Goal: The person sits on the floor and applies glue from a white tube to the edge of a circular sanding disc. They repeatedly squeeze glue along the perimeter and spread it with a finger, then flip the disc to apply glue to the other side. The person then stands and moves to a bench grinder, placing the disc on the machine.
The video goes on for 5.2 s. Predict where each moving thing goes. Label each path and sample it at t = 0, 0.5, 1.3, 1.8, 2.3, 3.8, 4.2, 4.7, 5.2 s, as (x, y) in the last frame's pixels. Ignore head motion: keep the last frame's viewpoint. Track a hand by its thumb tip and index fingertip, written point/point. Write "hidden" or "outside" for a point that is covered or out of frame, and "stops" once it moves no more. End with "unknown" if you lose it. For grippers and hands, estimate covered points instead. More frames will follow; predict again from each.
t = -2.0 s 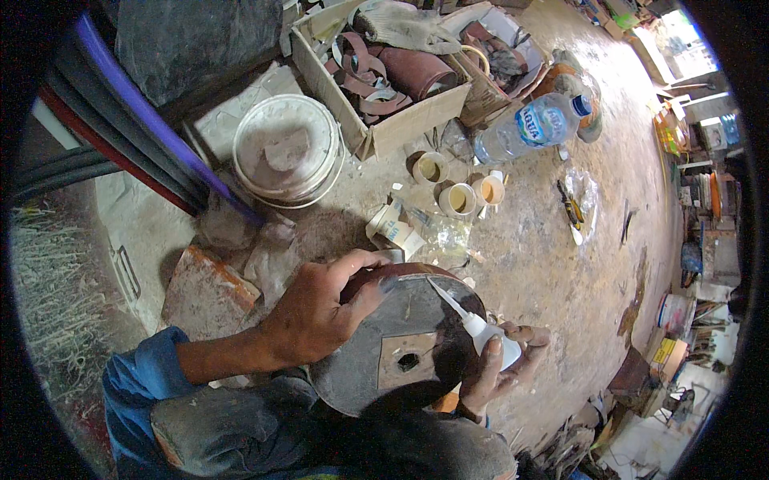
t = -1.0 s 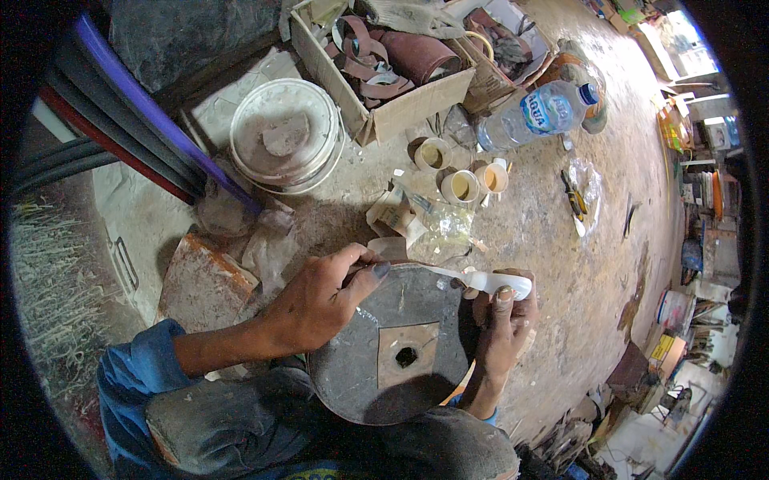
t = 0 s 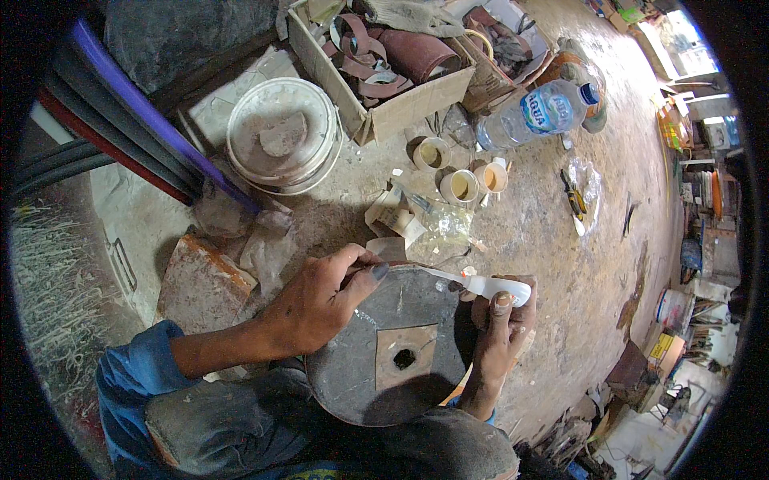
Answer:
round sanding disc with red abrasive rim: (392, 344) (391, 344) (403, 302) (365, 178) (367, 182) (413, 259) (402, 277) (399, 267) (399, 265)
small white glue bottle with nozzle: (495, 289) (498, 289) (546, 298) (549, 299) (538, 284) (560, 297) (527, 323) (512, 330) (512, 335)
left hand: (374, 275)/(369, 269) (366, 278)/(374, 267) (364, 326)/(374, 273) (363, 293)/(385, 269) (371, 307)/(392, 286) (360, 296)/(398, 238) (374, 285)/(358, 224) (376, 298)/(360, 226) (377, 296)/(362, 225)
right hand: (501, 290)/(499, 287) (508, 289)/(501, 290) (562, 309)/(546, 289) (567, 300)/(550, 285) (554, 279)/(536, 273) (581, 309)/(565, 281) (526, 332)/(544, 294) (490, 347)/(552, 311) (501, 348)/(525, 336)

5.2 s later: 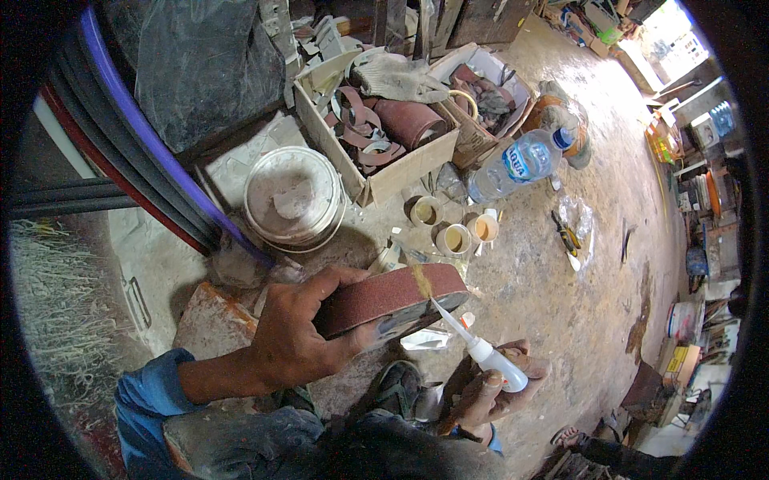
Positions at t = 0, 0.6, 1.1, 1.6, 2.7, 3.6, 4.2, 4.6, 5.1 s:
round sanding disc with red abrasive rim: (392, 307) (393, 303) (394, 299) (400, 307) (387, 282) (403, 296) stops
small white glue bottle with nozzle: (495, 362) (494, 362) (553, 301) (502, 276) hidden hidden hidden hidden hidden
small flat spatula: hidden hidden hidden hidden (464, 234) (436, 289) (440, 281) (440, 281) (435, 271)
left hand: (375, 332)/(361, 277) (379, 327)/(361, 273) (373, 332)/(363, 279) (373, 344)/(376, 293) (375, 313)/(359, 271) (395, 337)/(381, 285) (391, 329)/(382, 284) (391, 330)/(382, 285) (397, 333)/(384, 285)
right hand: (483, 373)/(510, 364) (484, 368)/(507, 363) (541, 304)/(553, 295) (492, 270)/(503, 268) (462, 242)/(468, 233) (434, 295)/(439, 287) (436, 287)/(437, 282) (436, 288)/(438, 285) (432, 277)/(434, 274)

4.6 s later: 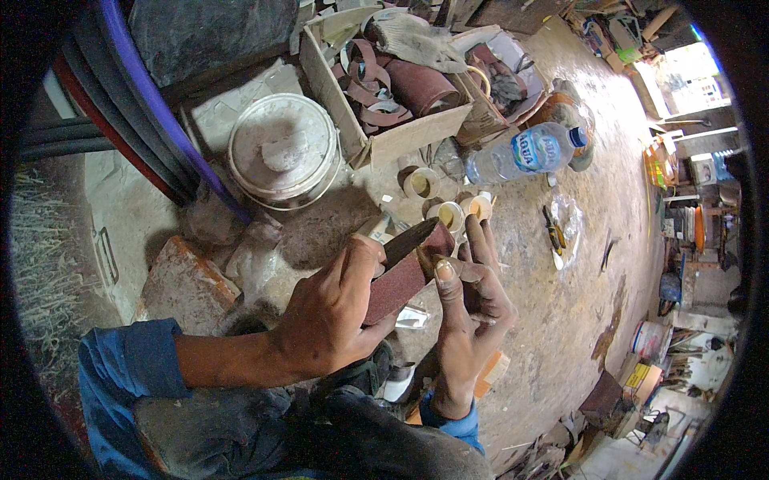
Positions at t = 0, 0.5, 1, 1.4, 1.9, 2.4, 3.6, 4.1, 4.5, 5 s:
round sanding disc with red abrasive rim: (402, 271) (402, 270) (405, 262) (367, 220) (368, 254) (431, 367) (405, 335) (392, 339) (403, 347) (398, 391)
small flat spatula: (445, 260) (441, 249) (473, 269) (472, 237) (471, 219) hidden hidden hidden hidden hidden
left hand: (380, 308)/(379, 257) (386, 312)/(380, 257) (379, 298)/(376, 251) (347, 244)/(338, 199) (347, 248)/(350, 207) (431, 334)/(440, 266) (392, 337)/(407, 272) (387, 331)/(403, 275) (375, 360)/(394, 290) (343, 428)/(380, 333)
right hand: (440, 268)/(441, 265) (437, 255)/(438, 252) (456, 261)/(455, 254) (488, 217)/(489, 212) (467, 218)/(470, 219) (469, 233)/(454, 244) (480, 398)/(473, 330) (484, 326)/(465, 286) (513, 272)/(489, 267) (465, 286)/(477, 292)

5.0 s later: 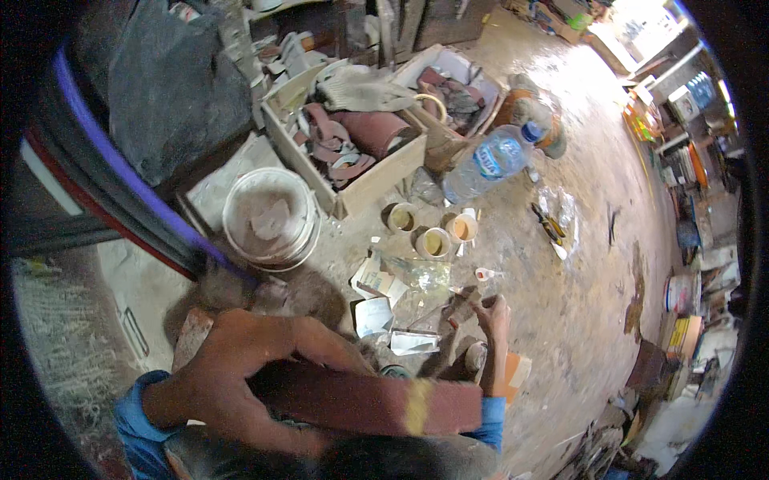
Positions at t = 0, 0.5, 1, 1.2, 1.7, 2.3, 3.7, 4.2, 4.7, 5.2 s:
round sanding disc with red abrasive rim: (367, 401) (366, 386) (337, 338) (330, 320) (350, 314) (343, 307) hidden hidden hidden hidden
small white glue bottle with nozzle: (485, 275) (495, 272) (498, 260) (466, 237) (437, 230) (440, 214) hidden hidden hidden hidden
left hand: (330, 433)/(342, 356) (325, 421)/(331, 342) (299, 361)/(320, 268) (280, 333)/(299, 248) (300, 328)/(337, 274) (302, 321)/(347, 281) unknown
right hand: (472, 301)/(486, 303) (480, 266)/(489, 260) (486, 259)/(489, 260) (460, 243)/(463, 243) (432, 249)/(441, 242) (436, 248)/(444, 238) unknown

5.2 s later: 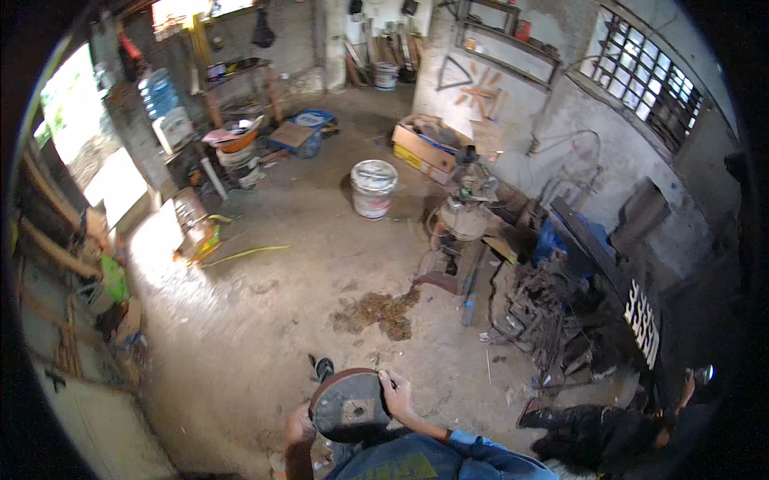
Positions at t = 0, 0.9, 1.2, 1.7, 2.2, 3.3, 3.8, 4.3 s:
round sanding disc with red abrasive rim: (353, 406) (391, 136) (416, 115) (422, 123) (414, 143) (431, 158) (436, 159) (439, 162)
left hand: (317, 401)/(324, 396) (386, 126)/(388, 123) (417, 107)/(419, 107) (430, 123)/(431, 126) (419, 142)/(422, 144) (441, 156)/(447, 157) (443, 156)/(449, 157) (447, 159)/(450, 162)
right hand: (383, 373)/(382, 376) (421, 172)/(419, 180) (442, 151)/(454, 149) (425, 189)/(431, 199) (445, 204)/(450, 207) (444, 165)/(446, 170) (448, 167)/(451, 170) (454, 166)/(455, 172)

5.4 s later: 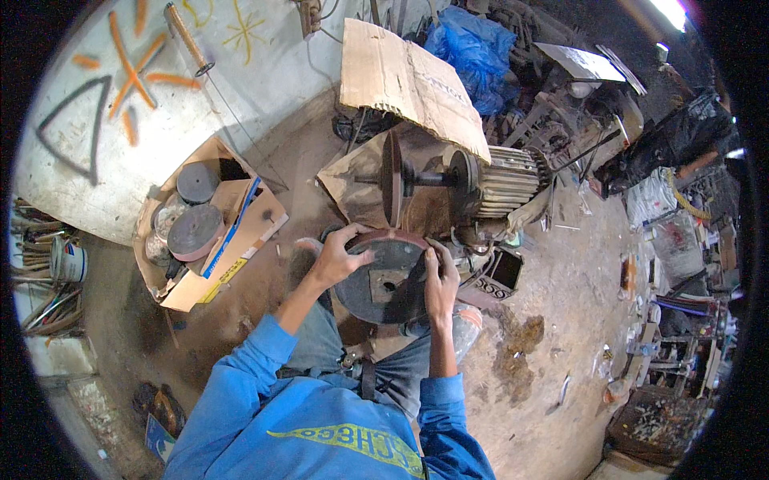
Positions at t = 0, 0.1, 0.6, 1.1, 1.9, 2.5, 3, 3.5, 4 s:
round sanding disc with red abrasive rim: (383, 277) (387, 283) (394, 340) (397, 346) (390, 319) (381, 365) (390, 347) (389, 329) (477, 295)
left hand: (379, 257)/(371, 239) (373, 279)/(372, 251) (387, 363)/(392, 323) (389, 335)/(387, 330) (386, 311)/(385, 301) (417, 309)/(413, 307) (360, 370)/(378, 320) (343, 327)/(338, 289) (392, 329)/(399, 295)
right hand: (430, 254)/(432, 244) (431, 277)/(436, 260) (442, 348)/(440, 315) (432, 355)/(437, 322) (418, 326)/(433, 300) (397, 369)/(415, 342) (402, 347)/(422, 320) (480, 382)/(476, 377) (422, 432)/(422, 438)

